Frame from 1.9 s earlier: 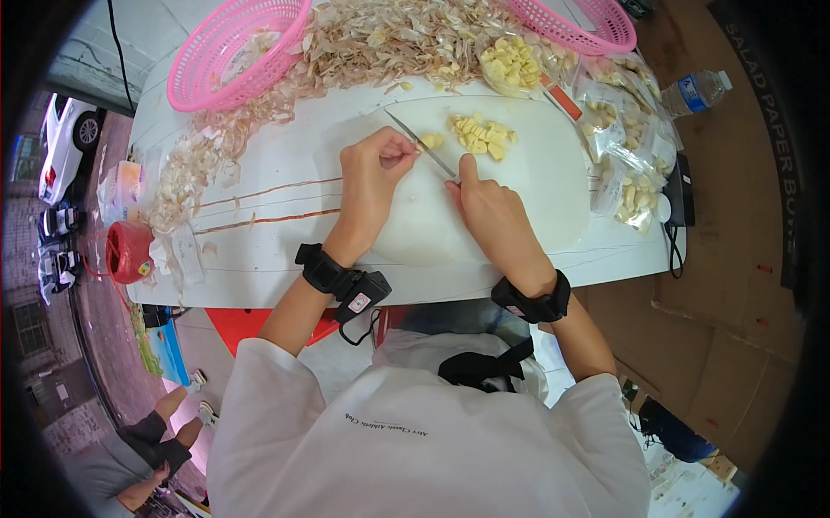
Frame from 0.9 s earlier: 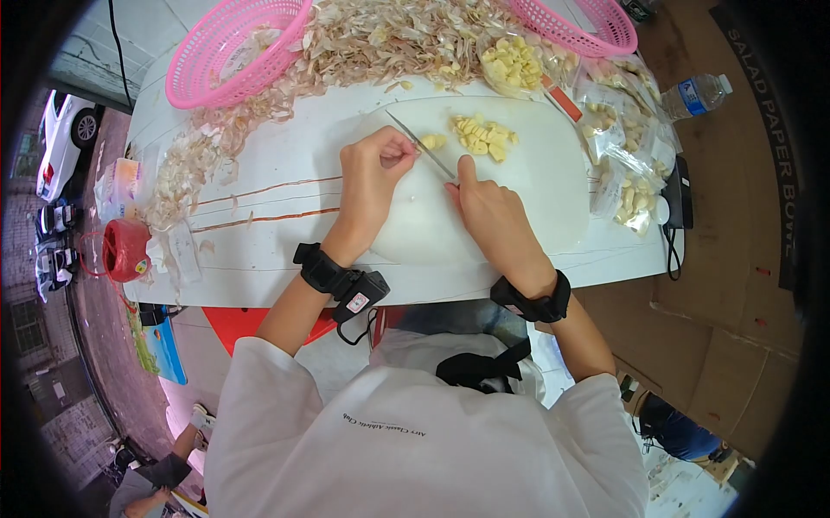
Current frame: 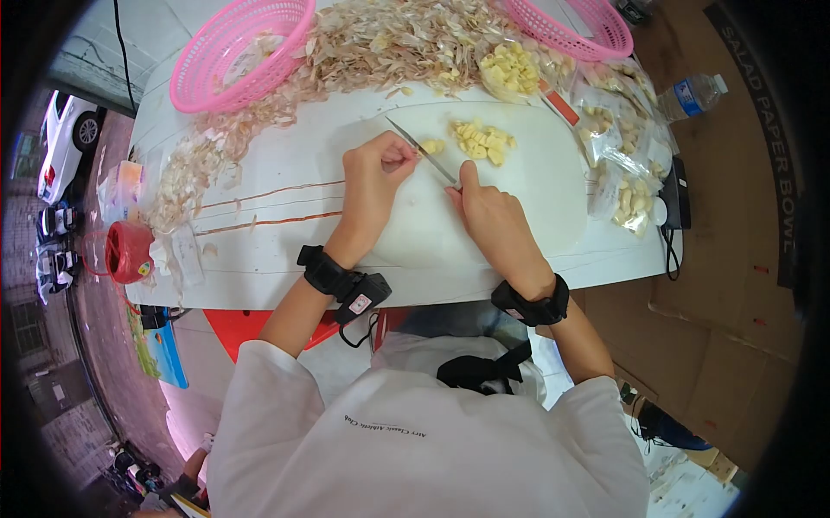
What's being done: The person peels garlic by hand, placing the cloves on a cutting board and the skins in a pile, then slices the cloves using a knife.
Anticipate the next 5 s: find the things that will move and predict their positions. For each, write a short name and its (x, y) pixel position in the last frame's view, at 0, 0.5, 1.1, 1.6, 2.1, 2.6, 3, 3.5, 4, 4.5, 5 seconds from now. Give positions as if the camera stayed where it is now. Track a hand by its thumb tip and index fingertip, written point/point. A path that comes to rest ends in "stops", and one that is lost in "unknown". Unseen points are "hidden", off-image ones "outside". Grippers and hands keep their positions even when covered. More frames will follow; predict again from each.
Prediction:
red-handled paring knife: (437, 164) (437, 165) (438, 165) (438, 165) (435, 165) (436, 163) (435, 163) (486, 152) (518, 158) (505, 186) (504, 188)
left hand: (413, 158)/(408, 156) (413, 157)/(408, 159) (417, 157)/(409, 157) (417, 157)/(409, 157) (417, 158)/(408, 158) (418, 157)/(406, 160) (418, 156)/(408, 158) (421, 160)/(412, 153) (424, 159)/(419, 139) (398, 132)/(404, 117) (384, 145)/(416, 130)
right hand: (451, 191)/(469, 187) (452, 190)/(468, 185) (452, 190)/(469, 186) (452, 191)/(469, 185) (451, 190)/(467, 184) (451, 189)/(467, 182) (452, 190)/(467, 184) (484, 178)/(499, 176) (528, 181)/(541, 181) (518, 206)/(533, 200) (519, 209)/(534, 199)

